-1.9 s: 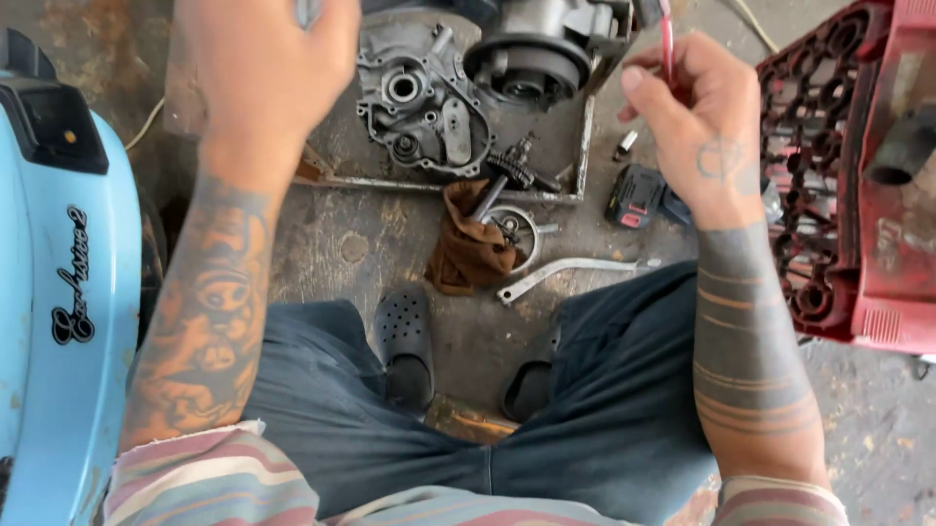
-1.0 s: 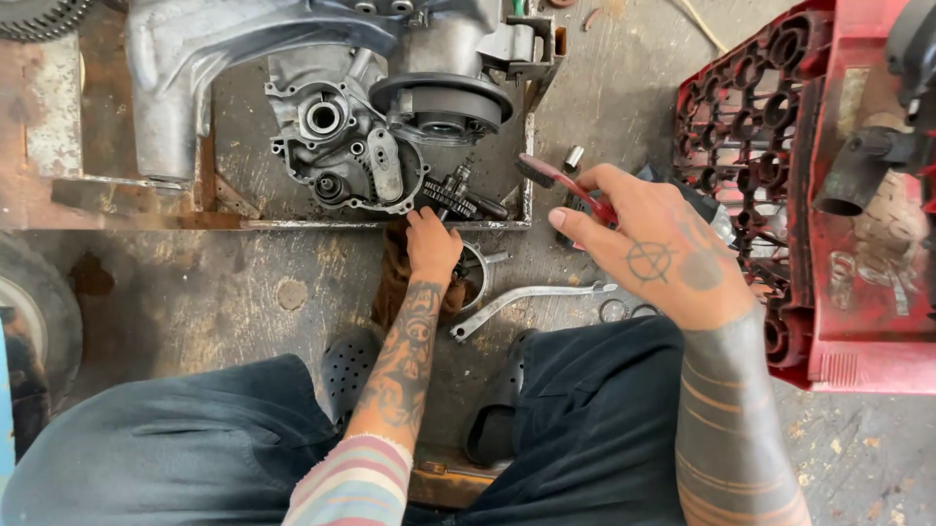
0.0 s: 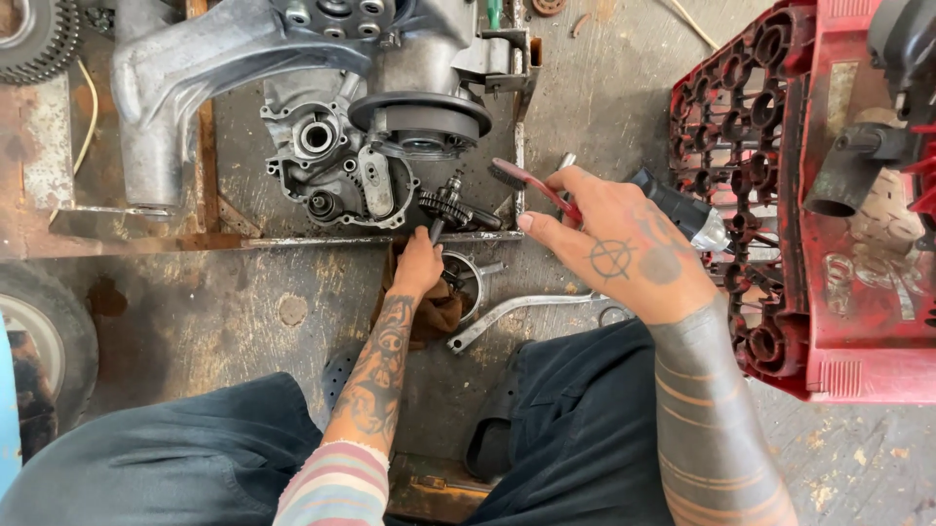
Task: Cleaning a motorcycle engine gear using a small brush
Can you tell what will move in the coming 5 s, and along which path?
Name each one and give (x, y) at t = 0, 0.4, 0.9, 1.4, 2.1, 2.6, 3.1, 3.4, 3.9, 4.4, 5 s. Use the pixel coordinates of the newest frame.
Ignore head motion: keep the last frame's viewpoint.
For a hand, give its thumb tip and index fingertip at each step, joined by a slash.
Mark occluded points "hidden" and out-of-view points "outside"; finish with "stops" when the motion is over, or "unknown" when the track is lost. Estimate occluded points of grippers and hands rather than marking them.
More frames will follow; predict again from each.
red toothbrush: (544, 191) (526, 181) (511, 158) (414, 197) (361, 264) (385, 286) (400, 278) (410, 274) (491, 207) (534, 165) (540, 180)
steel ring gear: (445, 207) (443, 223) (454, 248) (391, 273) (322, 322) (332, 324) (350, 316) (358, 320) (394, 241) (440, 197) (418, 208)
steel gear shaft: (440, 218) (439, 231) (459, 252) (434, 238) (388, 260) (396, 265) (415, 259) (419, 263) (435, 280) (435, 249) (439, 230)
left hand: (437, 248)/(425, 240) (433, 262)/(426, 247) (455, 286)/(443, 268) (437, 292)/(420, 256) (369, 310)/(364, 267) (374, 310)/(367, 264) (387, 312)/(383, 263) (387, 330)/(404, 303) (409, 317)/(419, 307) (416, 279)/(418, 267) (426, 254)/(424, 246)
right hand: (531, 220)/(550, 204) (515, 209)/(539, 205) (482, 205)/(527, 214) (360, 337)/(421, 251) (324, 406)/(349, 290) (344, 399)/(338, 246) (357, 393)/(400, 294) (376, 384)/(406, 291) (445, 318)/(483, 214) (492, 269)/(522, 180) (444, 286)/(508, 193)

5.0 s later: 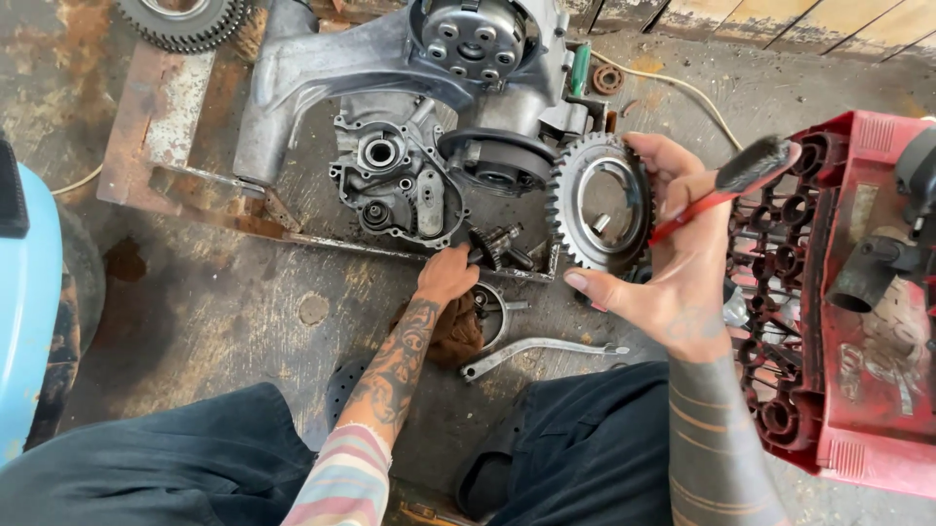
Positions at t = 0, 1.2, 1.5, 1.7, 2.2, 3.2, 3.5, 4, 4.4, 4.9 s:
red toothbrush: (708, 202) (636, 223) (617, 277) (603, 344) (586, 436) (647, 288) (610, 322) (470, 378) (454, 381) (516, 325)
steel ring gear: (601, 205) (558, 224) (518, 270) (499, 312) (487, 359) (535, 293) (475, 301) (413, 322) (411, 332) (406, 345)
steel gear shaft: (480, 250) (478, 245) hidden hidden hidden (418, 376) (418, 376) (418, 376) hidden hidden
left hand: (467, 269)/(464, 262) (457, 290)/(464, 269) (440, 216)/(498, 239) (387, 247)/(510, 262) (425, 298)/(520, 314) (505, 311)/(542, 204) (442, 309)/(498, 219) (335, 280)/(477, 331) (330, 290)/(475, 304) (378, 354)/(470, 259)
right hand: (582, 281)/(671, 208) (542, 290)/(594, 157) (489, 349)/(585, 292) (473, 394)/(565, 340) (462, 456)/(557, 406) (650, 306)/(634, 283) (602, 328)/(585, 307) (479, 376)/(465, 362) (465, 381)/(447, 365) (516, 336)/(515, 321)

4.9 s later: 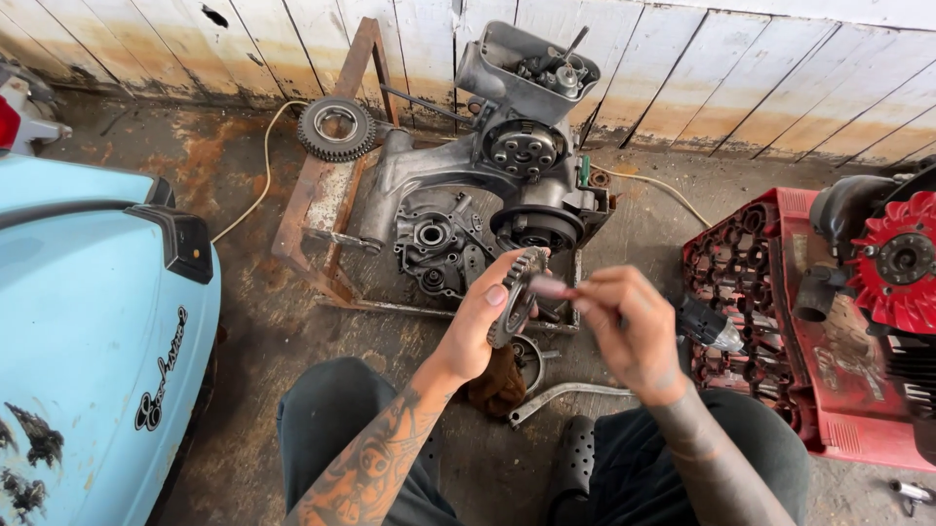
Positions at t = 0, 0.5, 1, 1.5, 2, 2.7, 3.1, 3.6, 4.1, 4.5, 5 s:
red toothbrush: (576, 295) (577, 306) (600, 294) (618, 272) (582, 306) (598, 314) (583, 330) (584, 324) (578, 293) (542, 352) (557, 318)
steel ring gear: (515, 297) (524, 291) (528, 312) (536, 331) (523, 319) (495, 296) (486, 287) (479, 281) (477, 280) (494, 292) (517, 307)
left hand: (509, 290)/(549, 248) (520, 303)/(551, 246) (503, 298)/(558, 256) (493, 290)/(573, 344) (479, 288)/(565, 288) (447, 257)/(539, 254) (438, 245)/(533, 245) (419, 244)/(519, 238) (428, 245)/(503, 240) (451, 254)/(519, 249) (479, 259)/(544, 277)
right hand: (577, 303)/(576, 292) (582, 306)/(582, 297) (597, 307)/(594, 303) (616, 287)/(620, 284) (598, 302)/(602, 301) (602, 320)/(600, 313) (585, 325)/(582, 323) (580, 317)/(578, 308) (575, 312)/(573, 303) (546, 354)/(539, 340) (558, 324)/(556, 314)

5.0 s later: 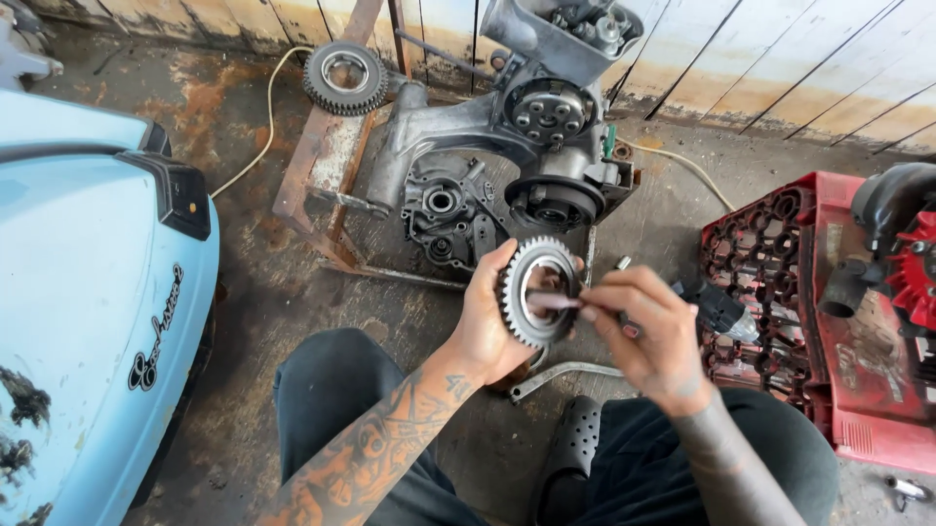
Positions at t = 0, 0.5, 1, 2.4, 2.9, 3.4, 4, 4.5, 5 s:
red toothbrush: (582, 304) (601, 307) (594, 293) (654, 257) (604, 288) (599, 281) (591, 298) (607, 306) (594, 322)
steel ring gear: (541, 291) (554, 317) (547, 313) (553, 301) (539, 307) (545, 301) (548, 306) (549, 310) (546, 314)
left hand: (503, 238)/(571, 260) (533, 259)/(574, 295) (530, 256)/(576, 290) (547, 316)/(583, 251) (510, 282)/(576, 253) (525, 269)/(577, 258) (518, 251)/(580, 278) (520, 248)/(581, 282) (520, 256)/(584, 275)
right hand: (583, 310)/(581, 300) (591, 319)/(592, 309) (593, 298)/(596, 290) (655, 267)/(654, 265) (599, 300)/(598, 295) (595, 292)/(594, 286) (591, 307)/(594, 297) (591, 313)/(590, 304) (589, 321)/(583, 315)

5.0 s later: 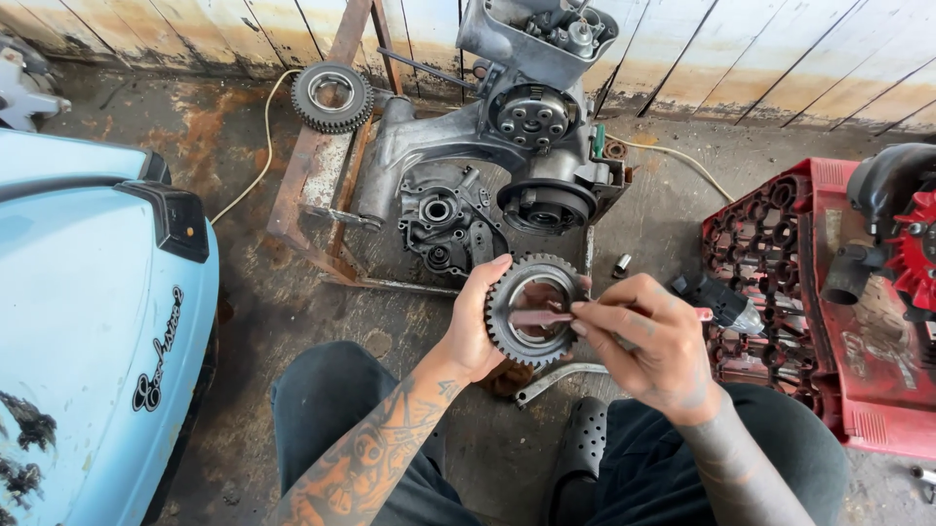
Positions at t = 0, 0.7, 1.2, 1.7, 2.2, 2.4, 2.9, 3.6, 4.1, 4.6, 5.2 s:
red toothbrush: (585, 316) (562, 322) (563, 328) (565, 322) (570, 317) (560, 324) (613, 303) (561, 304) (476, 301) (371, 356) (300, 419)
steel ring gear: (537, 310) (505, 293) (518, 289) (520, 283) (510, 283) (505, 280) (557, 316) (485, 283) (393, 296) (279, 372) (185, 475)
cordless impact wrench: (720, 302) (720, 302) (720, 302) (720, 302) (720, 302) (720, 302) (720, 302) (713, 324) (705, 337) (709, 346) (772, 396)
left hand: (508, 254)/(573, 270) (479, 300)/(529, 226) (523, 329)/(542, 228) (521, 311)/(535, 222) (499, 285)/(526, 218) (488, 273)/(517, 214) (510, 265)/(601, 274) (455, 249)/(517, 246) (354, 267)/(424, 251) (288, 358)/(304, 318) (203, 419)/(219, 388)
right hand: (581, 315)/(574, 310) (568, 320)/(563, 312) (577, 326)/(566, 315) (573, 330)/(565, 318) (572, 321)/(567, 313) (566, 328)/(562, 322) (612, 312)/(610, 292) (677, 345)/(705, 348) (677, 337)/(710, 335) (681, 346)/(703, 336) (724, 398)/(775, 333)

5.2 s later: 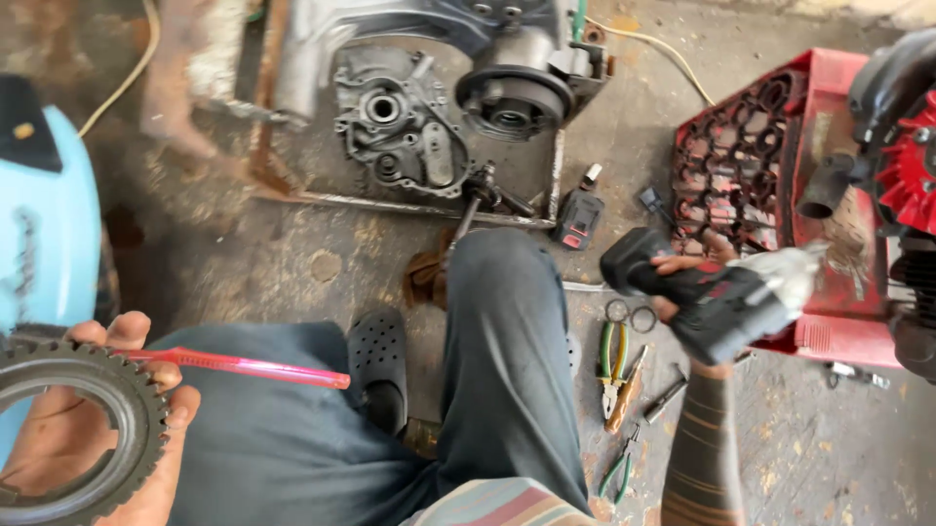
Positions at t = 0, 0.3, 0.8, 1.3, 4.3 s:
red toothbrush: (205, 361) outside outside outside outside
steel ring gear: (61, 434) outside outside outside outside
cordless impact wrench: (709, 297) (687, 238) (208, 489) outside hidden
black battery pack: (578, 219) hidden hidden hidden (231, 480)
left hand: (74, 373)/(89, 337) outside outside outside outside
right hand: (664, 303)/(718, 234) (663, 269)/(671, 198) outside outside outside/(144, 446)

